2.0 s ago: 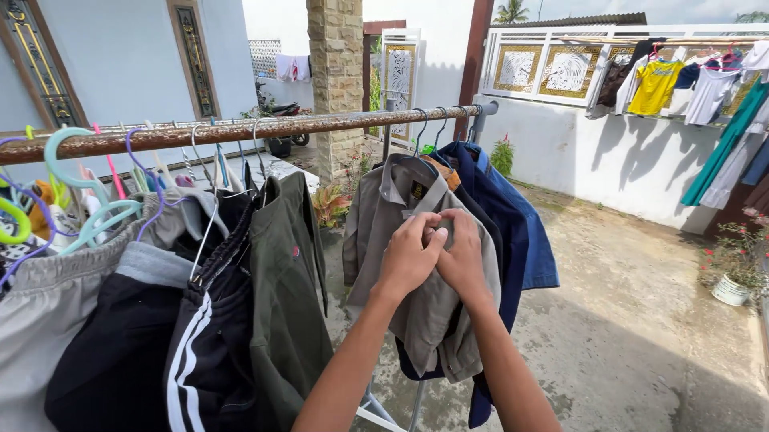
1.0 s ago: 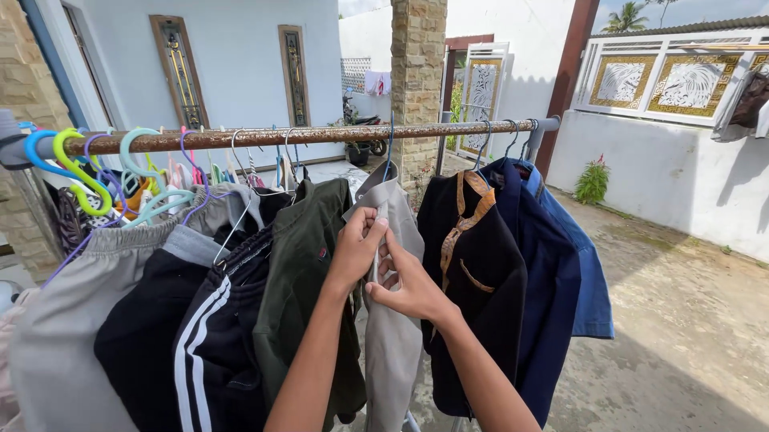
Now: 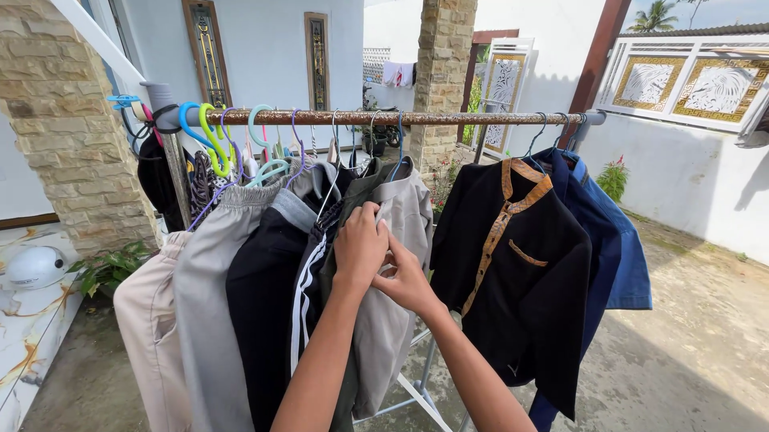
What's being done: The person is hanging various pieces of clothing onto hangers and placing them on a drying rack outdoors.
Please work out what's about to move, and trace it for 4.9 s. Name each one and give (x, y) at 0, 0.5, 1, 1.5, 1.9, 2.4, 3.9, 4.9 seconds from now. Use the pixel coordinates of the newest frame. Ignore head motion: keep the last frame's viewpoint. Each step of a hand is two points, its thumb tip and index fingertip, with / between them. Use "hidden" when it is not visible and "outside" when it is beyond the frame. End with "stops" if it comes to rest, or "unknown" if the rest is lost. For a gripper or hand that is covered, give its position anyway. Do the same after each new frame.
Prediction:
grey collared shirt on hanger: (394, 282) (384, 270) stops
black shirt with orange trim on hanger: (514, 274) (470, 268) (457, 249) (480, 286) (452, 288) (417, 285) (361, 269) (361, 269)
navy jacket with green badge on hanger: (598, 258) (598, 258) (598, 258) (598, 258) (598, 258) (598, 258) (495, 256) (408, 283)
left hand: (382, 221)/(374, 209) (462, 230)/(457, 214) (516, 209)/(497, 189) (495, 189)/(493, 177) (454, 200)/(448, 188) (407, 210)/(403, 200) (528, 172)/(521, 174) (425, 195)/(432, 191)
right hand: (365, 273)/(377, 221) (476, 233)/(488, 218) (511, 222)/(517, 202) (488, 228)/(501, 197) (446, 241)/(469, 201) (389, 253)/(415, 199) (526, 191)/(521, 170) (420, 226)/(437, 185)

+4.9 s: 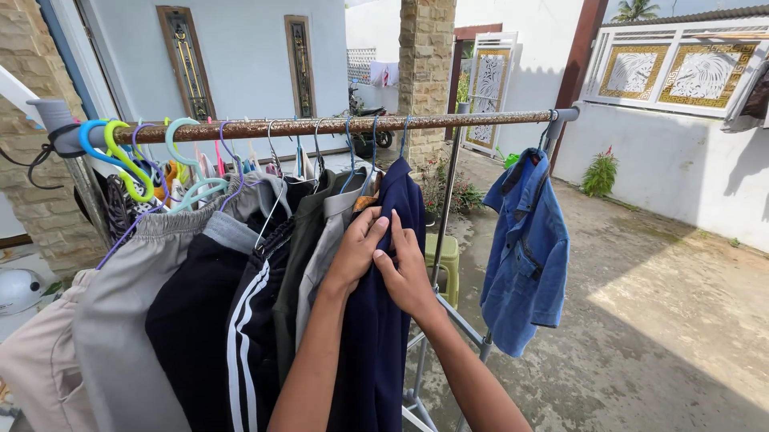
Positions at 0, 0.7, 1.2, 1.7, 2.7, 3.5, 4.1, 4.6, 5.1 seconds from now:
navy jacket with green badge on hanger: (382, 306) (369, 290) (353, 280) (353, 280) (353, 280) (353, 280) hidden hidden hidden
light blue short-sleeved shirt on hanger: (526, 252) (526, 252) (526, 252) (514, 280) (446, 293) (466, 333) hidden hidden hidden
left hand: (385, 219)/(394, 214) (400, 251)/(389, 217) (525, 224)/(524, 218) (528, 201)/(522, 206) (436, 239)/(435, 241) outside outside unknown
right hand: (378, 253)/(396, 210) (406, 257)/(412, 235) (538, 242)/(555, 212) (523, 237)/(523, 209) (425, 285)/(442, 246) outside outside outside outside

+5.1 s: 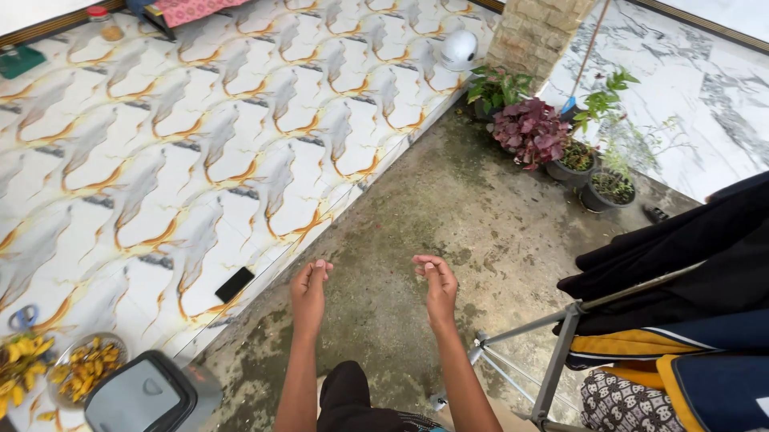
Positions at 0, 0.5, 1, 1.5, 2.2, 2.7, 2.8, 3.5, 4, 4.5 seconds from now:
left hand: (321, 263)/(328, 276) (385, 157)/(391, 166) (496, 75)/(498, 81) (586, 38)/(588, 42) (709, 27)/(709, 32) outside outside outside outside outside
right hand: (430, 263)/(420, 257) (475, 176)/(468, 172) (568, 113)/(564, 110) (645, 69)/(642, 66) (745, 71)/(743, 69) outside outside outside (747, 109)/(749, 114) (741, 102)/(739, 108)

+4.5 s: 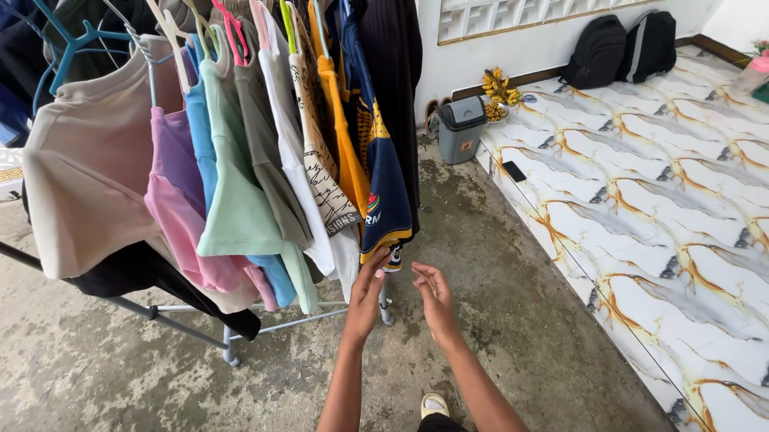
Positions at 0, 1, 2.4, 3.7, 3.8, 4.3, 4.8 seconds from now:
navy and yellow jersey on hanger: (382, 162) (427, 149) (412, 193) outside outside (0, 431) outside
left hand: (382, 271)/(385, 250) (457, 177)/(425, 134) (420, 122)/(411, 108) outside outside outside outside
right hand: (419, 278)/(414, 269) (471, 189)/(464, 161) (424, 166)/(420, 144) outside outside outside outside

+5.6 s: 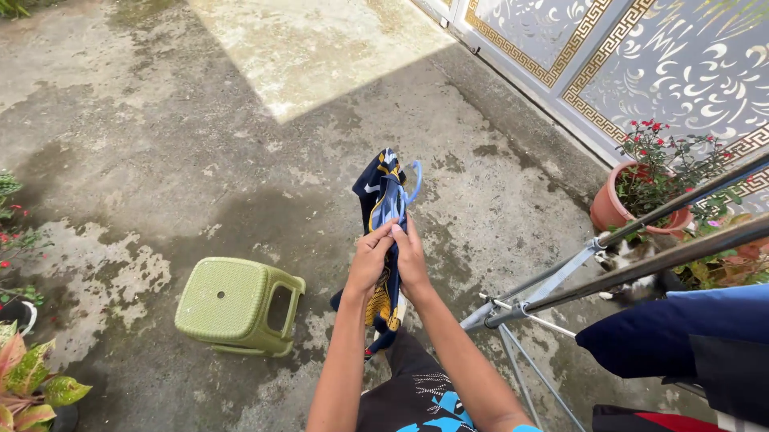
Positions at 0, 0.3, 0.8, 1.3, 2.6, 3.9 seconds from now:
navy and yellow jersey on hanger: (384, 246) (422, 181) (493, 88) (589, 75) outside (721, 122)
left hand: (393, 234)/(399, 220) (426, 160)/(434, 154) (501, 96)/(511, 95) (603, 77)/(604, 86) outside (739, 109)/(724, 123)
right hand: (397, 227)/(396, 208) (435, 153)/(432, 144) (515, 89)/(511, 87) (613, 75)/(616, 76) outside (753, 96)/(729, 112)

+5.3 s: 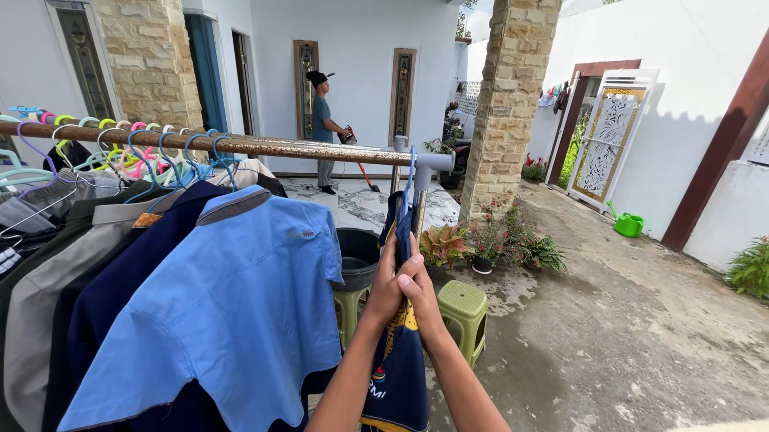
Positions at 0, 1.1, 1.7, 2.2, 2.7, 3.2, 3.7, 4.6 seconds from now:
navy and yellow jersey on hanger: (399, 318) (359, 366) (359, 366) (359, 366) (359, 366) hidden hidden hidden
left hand: (417, 257)/(407, 227) outside (475, 429)/(467, 413) (428, 329)/(429, 325) (397, 279)/(398, 278) (368, 262)/(366, 261) (305, 251)/(304, 251) (176, 245)/(170, 247)
right hand: (403, 277)/(410, 236) outside (562, 425)/(550, 416) (499, 327)/(493, 325) (447, 270)/(443, 269) (399, 246)/(395, 247) (328, 235)/(324, 236) (182, 239)/(179, 242)

